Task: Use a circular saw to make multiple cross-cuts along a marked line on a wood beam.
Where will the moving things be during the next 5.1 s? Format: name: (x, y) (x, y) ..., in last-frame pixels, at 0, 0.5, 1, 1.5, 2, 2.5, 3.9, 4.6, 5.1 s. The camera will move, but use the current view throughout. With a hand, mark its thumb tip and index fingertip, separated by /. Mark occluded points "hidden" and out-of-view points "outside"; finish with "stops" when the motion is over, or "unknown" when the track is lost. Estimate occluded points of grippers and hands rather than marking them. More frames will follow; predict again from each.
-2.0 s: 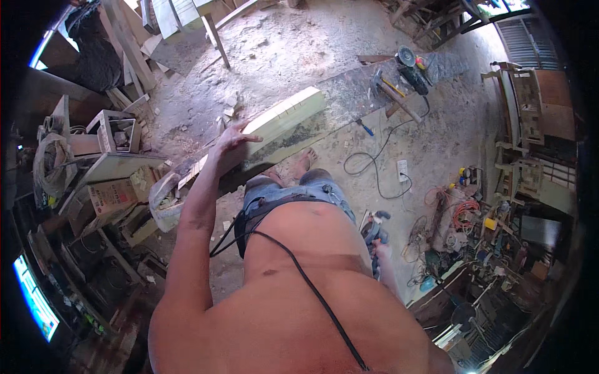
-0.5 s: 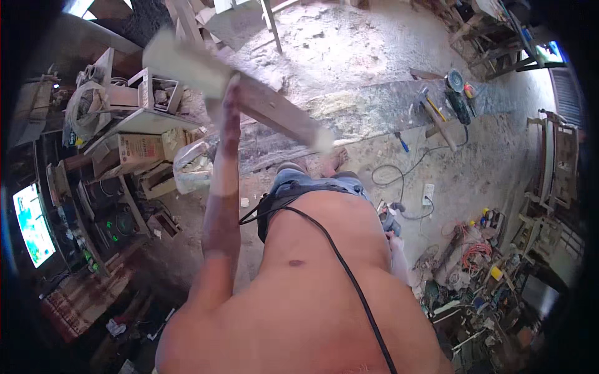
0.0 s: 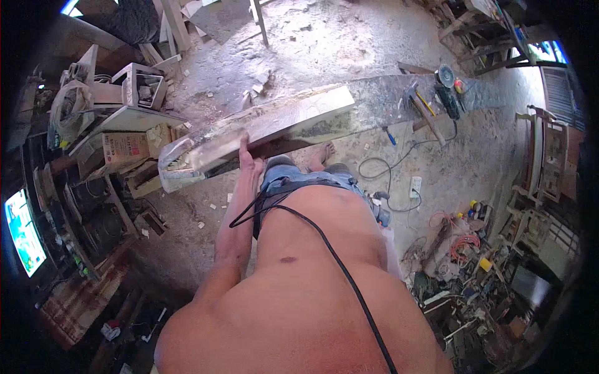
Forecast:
cordless circular saw: (380, 211) (375, 226) (362, 222) (331, 216) (302, 168) (299, 166) (308, 131) (310, 166) (311, 168)
left hand: (243, 133)/(254, 131) (243, 143)/(237, 121) (239, 145)/(243, 125) (232, 136)/(227, 118) (246, 139)/(236, 123) (251, 143)/(239, 126) (249, 141)/(241, 119) (248, 142)/(237, 123) (251, 141)/(240, 126)
right hand: (375, 224)/(375, 226) (379, 226)/(380, 233) (364, 226)/(368, 231) (331, 222)/(335, 227) (297, 172)/(310, 178) (295, 170)/(307, 179) (308, 128)/(315, 145) (307, 168)/(319, 177) (306, 170)/(317, 181)

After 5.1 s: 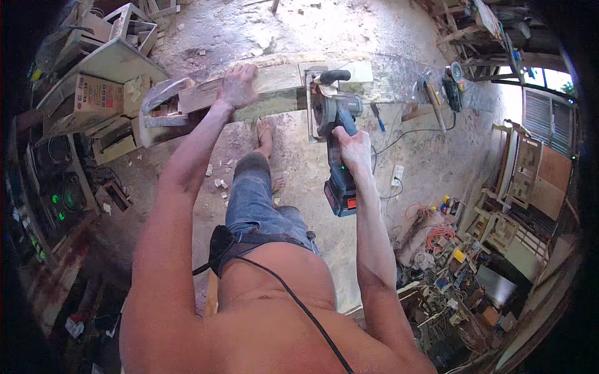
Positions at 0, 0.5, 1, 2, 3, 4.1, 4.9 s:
cordless circular saw: (339, 126) (337, 107) (335, 86) (356, 170) (326, 123) (320, 79) (354, 160)
right hand: (336, 127)/(341, 142) (335, 107)/(342, 122) (334, 86)/(343, 104) (357, 170)/(357, 185) (324, 126)/(329, 139) (317, 75)/(326, 91) (353, 164)/(353, 175)

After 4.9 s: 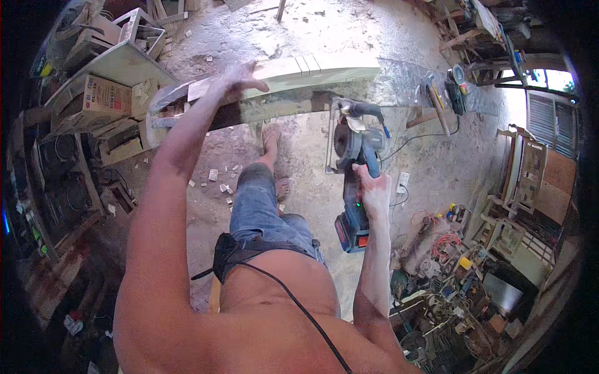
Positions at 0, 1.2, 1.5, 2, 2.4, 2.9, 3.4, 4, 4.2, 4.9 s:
cordless circular saw: (357, 161) (317, 112) (316, 100) (318, 76) (365, 142) (352, 195) (331, 130) (325, 114) (324, 109) (318, 71)
curved wood beam with cross-cuts: (285, 74) (280, 85) (280, 85) (282, 84) (283, 72) (285, 70) (284, 82) stops
left hand: (265, 92)/(255, 69) (261, 102)/(250, 78) (260, 102)/(252, 76) (262, 103)/(252, 78) (257, 86)/(253, 73) (255, 88)/(250, 70) (260, 103)/(248, 77) stops
right hand: (356, 164)/(356, 177) (314, 117)/(323, 133) (312, 101)/(324, 118) (317, 74)/(323, 91) (366, 149)/(367, 162) (350, 201)/(350, 213) (331, 135)/(338, 148) (323, 118)/(331, 134) (322, 113)/(331, 130) (320, 71)/(330, 88)

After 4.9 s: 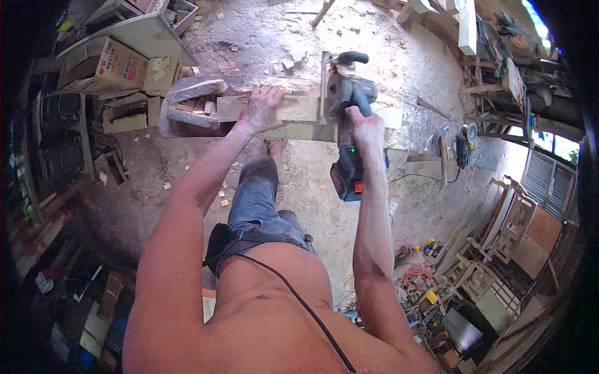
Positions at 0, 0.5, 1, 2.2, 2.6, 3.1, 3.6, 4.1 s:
cordless circular saw: (349, 108) (372, 200) (320, 258) (329, 157) (330, 143) (331, 123) (370, 152) (338, 213)
curved wood beam with cross-cuts: (309, 108) (313, 94) (313, 94) (306, 109) (304, 110) (303, 111) (308, 97) (313, 95)
left hand: (283, 121)/(282, 93) (285, 104)/(284, 82) (285, 94)/(281, 86) (271, 122)/(268, 95) (272, 124)/(271, 96) (271, 126)/(271, 97) (274, 108)/(271, 84) (272, 107)/(268, 76)
right hand: (351, 109)/(355, 126) (368, 209)/(367, 217) (316, 261)/(316, 266) (327, 164)/(329, 177) (329, 151)/(332, 165) (331, 126)/(339, 143) (368, 172)/(365, 184) (337, 222)/(335, 231)

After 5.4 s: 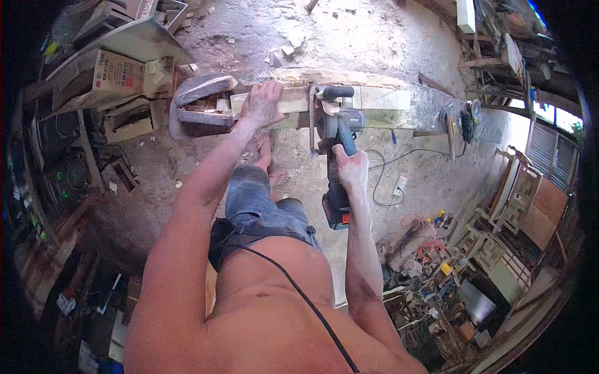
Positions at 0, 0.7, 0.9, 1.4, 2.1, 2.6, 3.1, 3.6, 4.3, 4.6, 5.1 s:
cordless circular saw: (338, 138) (338, 117) (341, 108) (423, 160) (355, 244) (363, 231) (386, 203) (392, 216) (389, 217) (388, 210) (399, 200)
curved wood beam with cross-cuts: (314, 99) (315, 100) (314, 99) (325, 88) (333, 84) (327, 85) (327, 98) outside outside outside outside
left hand: (286, 114)/(280, 89) (287, 114)/(283, 90) (286, 117)/(282, 90) (283, 105)/(277, 76) (261, 105)/(256, 91) (265, 108)/(254, 81) (291, 115)/(287, 89) outside outside outside outside
right hand: (337, 148)/(338, 161) (338, 123)/(345, 137) (340, 110)/(347, 126) (427, 182)/(424, 196) (345, 253)/(344, 253) (358, 238)/(357, 238) (386, 208)/(386, 212) (386, 213)/(385, 218) (382, 205)/(381, 209) (387, 213)/(385, 216) (398, 206)/(397, 209)

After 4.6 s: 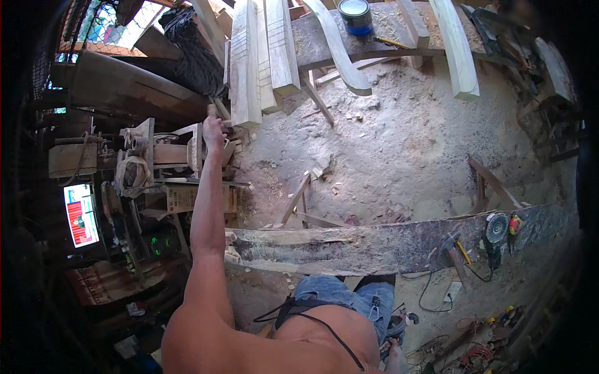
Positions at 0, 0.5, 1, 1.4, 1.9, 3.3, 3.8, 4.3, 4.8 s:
cordless circular saw: (394, 332) (409, 324) (408, 325) (405, 322) (405, 316) (383, 335) (376, 341) (366, 328) (357, 318)
curved wood beam with cross-cuts: (244, 62) (243, 58) (245, 47) (245, 47) (245, 47) hidden hidden hidden hidden
curved pale wood beam: (456, 45) (456, 45) (456, 45) (456, 45) (452, 66) (304, 250) (296, 260) (293, 249) (293, 244)
left hand: (215, 106)/(215, 112) (249, 109)/(233, 100) (234, 96)/(213, 77) (462, 75)/(438, 63) (448, 121)/(422, 98) (297, 248)/(295, 233) (285, 255)/(281, 246) (298, 248)/(295, 228) (305, 243)/(300, 221)
right hand: (391, 335)/(388, 338) (406, 330)/(403, 333) (409, 330)/(407, 333) (404, 327)/(399, 329) (405, 319)/(398, 321) (381, 339)/(380, 343) (371, 347)/(372, 348) (363, 338)/(370, 335) (350, 323)/(359, 321)

